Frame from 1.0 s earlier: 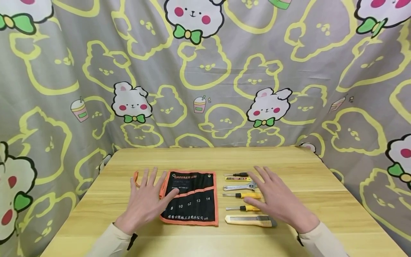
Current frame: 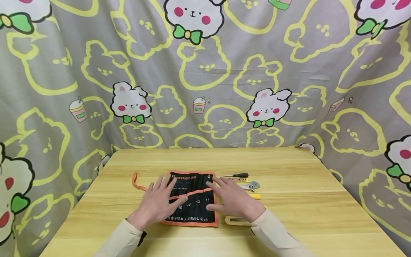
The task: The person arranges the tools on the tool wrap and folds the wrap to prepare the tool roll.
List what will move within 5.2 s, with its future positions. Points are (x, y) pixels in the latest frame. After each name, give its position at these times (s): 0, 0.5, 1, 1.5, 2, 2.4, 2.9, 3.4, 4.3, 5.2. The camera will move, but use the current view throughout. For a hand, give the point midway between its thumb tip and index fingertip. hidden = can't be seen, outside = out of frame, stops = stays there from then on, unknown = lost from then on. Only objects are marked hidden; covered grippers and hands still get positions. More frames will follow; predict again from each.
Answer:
black and orange tool wrap: (189, 199) (189, 199) (189, 199) (189, 200) (185, 200) (182, 201) (182, 201) stops
left hand: (181, 188) (183, 197) (183, 203) (179, 209) (174, 207) (173, 204) (176, 202) (178, 206) (175, 211) (174, 210)
right hand: (207, 196) (200, 202) (198, 206) (196, 209) (190, 215) (186, 221) (185, 206) (182, 198) (183, 202) (185, 202)

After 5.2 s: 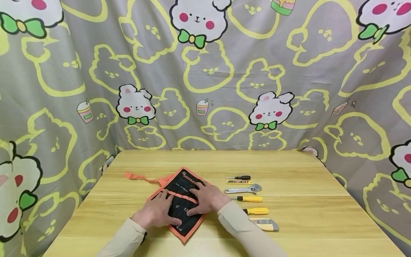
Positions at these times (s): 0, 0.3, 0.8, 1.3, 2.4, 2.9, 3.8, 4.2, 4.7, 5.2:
right hand: (187, 203) (188, 204) (188, 206) (190, 210) (191, 218) (195, 215) (236, 207) (250, 216) (257, 224) (257, 226)

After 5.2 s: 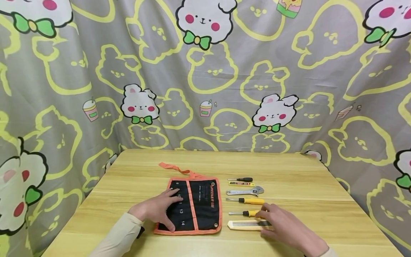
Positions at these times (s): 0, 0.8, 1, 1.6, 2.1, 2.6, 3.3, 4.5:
pale yellow utility knife: (254, 226) (254, 225) (254, 225) (253, 224) (251, 221) (244, 219) (237, 217) (223, 219)
right hand: (259, 228) (259, 231) (259, 231) (260, 230) (258, 226) (250, 223) (243, 222) (229, 223)

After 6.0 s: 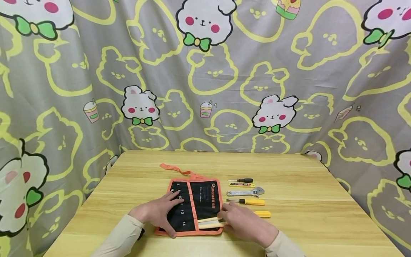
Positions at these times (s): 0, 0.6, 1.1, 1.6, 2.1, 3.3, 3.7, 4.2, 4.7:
pale yellow utility knife: (216, 223) (213, 223) (212, 224) (211, 224) (210, 224) (207, 224) stops

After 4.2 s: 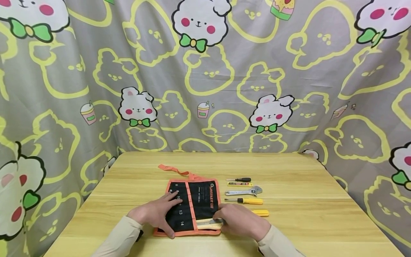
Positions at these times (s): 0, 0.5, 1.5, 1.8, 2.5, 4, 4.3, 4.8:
right hand: (217, 229) (215, 228) (211, 229) (210, 228) (207, 228) (203, 229) (206, 228) (207, 228)

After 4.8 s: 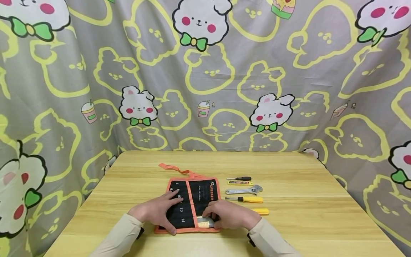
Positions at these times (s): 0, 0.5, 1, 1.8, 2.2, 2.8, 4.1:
right hand: (208, 226) (207, 226) (206, 226) (204, 226) (203, 226) (203, 226) (243, 204)

